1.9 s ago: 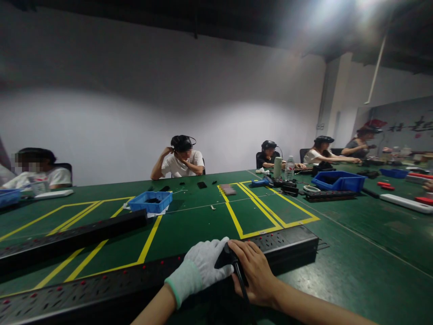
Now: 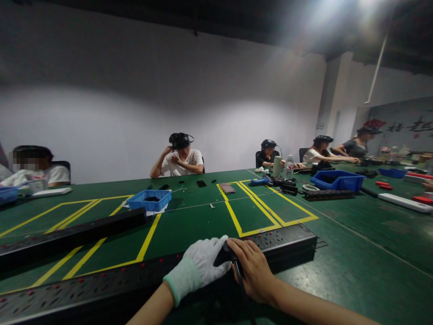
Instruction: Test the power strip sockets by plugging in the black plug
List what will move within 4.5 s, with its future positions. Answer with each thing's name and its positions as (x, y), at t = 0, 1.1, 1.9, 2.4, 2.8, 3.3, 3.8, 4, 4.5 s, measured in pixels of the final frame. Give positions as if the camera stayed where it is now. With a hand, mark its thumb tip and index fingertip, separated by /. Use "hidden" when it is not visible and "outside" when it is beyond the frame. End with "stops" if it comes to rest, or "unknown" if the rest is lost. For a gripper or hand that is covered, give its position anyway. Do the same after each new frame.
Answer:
black plug with cord: (229, 251) (228, 244) (219, 243) (211, 240) (216, 240) (213, 250) (212, 255) (210, 258) (206, 267)
left hand: (229, 264)/(223, 238) (233, 266)/(222, 243) (214, 270)/(209, 242) (214, 269)/(208, 250) (213, 269)/(209, 243) (214, 269)/(210, 243) (214, 270)/(210, 242) (213, 270)/(209, 245) (202, 265)/(208, 243)
right hand: (238, 264)/(226, 241) (228, 248)/(225, 239) (216, 243)/(213, 235) (208, 242)/(206, 235) (215, 239)/(212, 232) (215, 253)/(208, 243) (217, 264)/(207, 247) (211, 265)/(206, 250) (211, 284)/(210, 280)

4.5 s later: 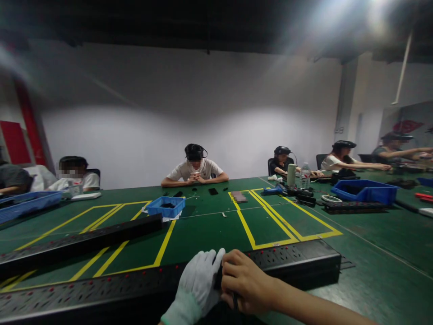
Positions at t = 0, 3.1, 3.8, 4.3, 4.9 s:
black plug with cord: (220, 279) hidden (250, 274) stops
left hand: (215, 277)/(222, 254) (238, 263)/(240, 247) (252, 283)/(242, 252) (250, 282)/(242, 252) (248, 281)/(242, 253)

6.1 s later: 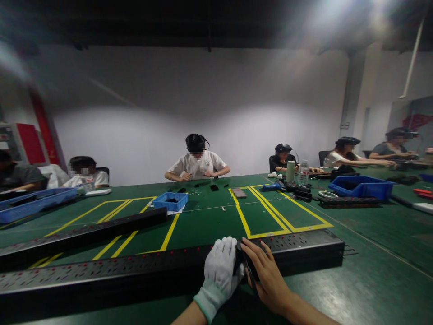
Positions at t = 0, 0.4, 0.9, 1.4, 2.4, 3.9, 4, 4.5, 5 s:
black plug with cord: (241, 252) (241, 252) (241, 252) (241, 251) (241, 252) (242, 251) (242, 251) (242, 250) (242, 241)
left hand: (238, 262)/(235, 241) (239, 261)/(236, 240) (238, 261)/(236, 241) (238, 261)/(235, 241) (238, 261)/(235, 241) (238, 262)/(235, 241) (238, 262)/(235, 241) (240, 261)/(235, 241) (226, 265)/(228, 246)
right hand: (255, 266)/(241, 244) (255, 268)/(241, 245) (255, 267)/(241, 244) (256, 269)/(241, 246) (255, 270)/(241, 246) (253, 268)/(243, 245) (254, 267)/(243, 244) (250, 262)/(240, 248) (243, 238)/(240, 237)

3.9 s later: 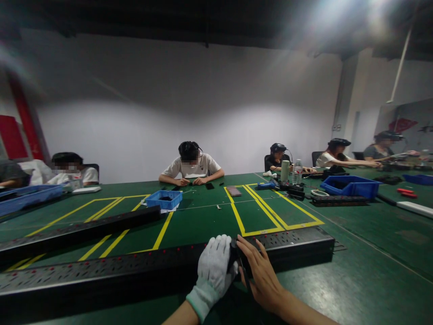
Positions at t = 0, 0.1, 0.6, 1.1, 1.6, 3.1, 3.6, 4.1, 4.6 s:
black plug with cord: (236, 248) (237, 248) (236, 247) (236, 239) (237, 243) (218, 248) (219, 247) (219, 245) (227, 242)
left hand: (232, 259)/(230, 238) (232, 259)/(230, 238) (234, 258)/(230, 238) (220, 262)/(223, 243) (214, 263)/(215, 244) (215, 261)/(215, 246) unknown
right hand: (247, 265)/(237, 242) (248, 264)/(238, 242) (244, 259)/(235, 246) (238, 236)/(235, 234) (239, 246)/(232, 238) (223, 263)/(219, 251) unknown

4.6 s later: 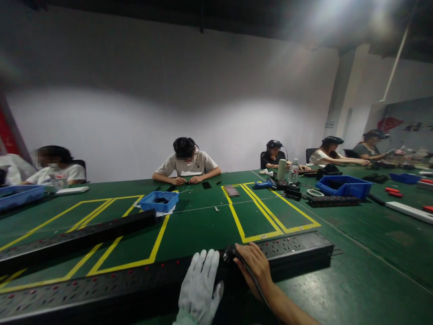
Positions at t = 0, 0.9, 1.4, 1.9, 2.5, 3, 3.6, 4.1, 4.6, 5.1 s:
black plug with cord: (229, 255) (229, 248) (221, 259) (222, 264) (223, 261) (224, 256) (221, 258) stops
left hand: (214, 276)/(218, 254) (216, 274)/(215, 251) (218, 273)/(215, 251) (215, 273)/(217, 251) (220, 269)/(217, 248) (216, 264)/(217, 250) (210, 269)/(218, 253) stops
right hand: (238, 256)/(233, 249) (239, 251)/(232, 245) (225, 262)/(219, 253) (227, 273)/(221, 258) (234, 268)/(222, 258) (238, 264)/(226, 256) (233, 267)/(222, 254) stops

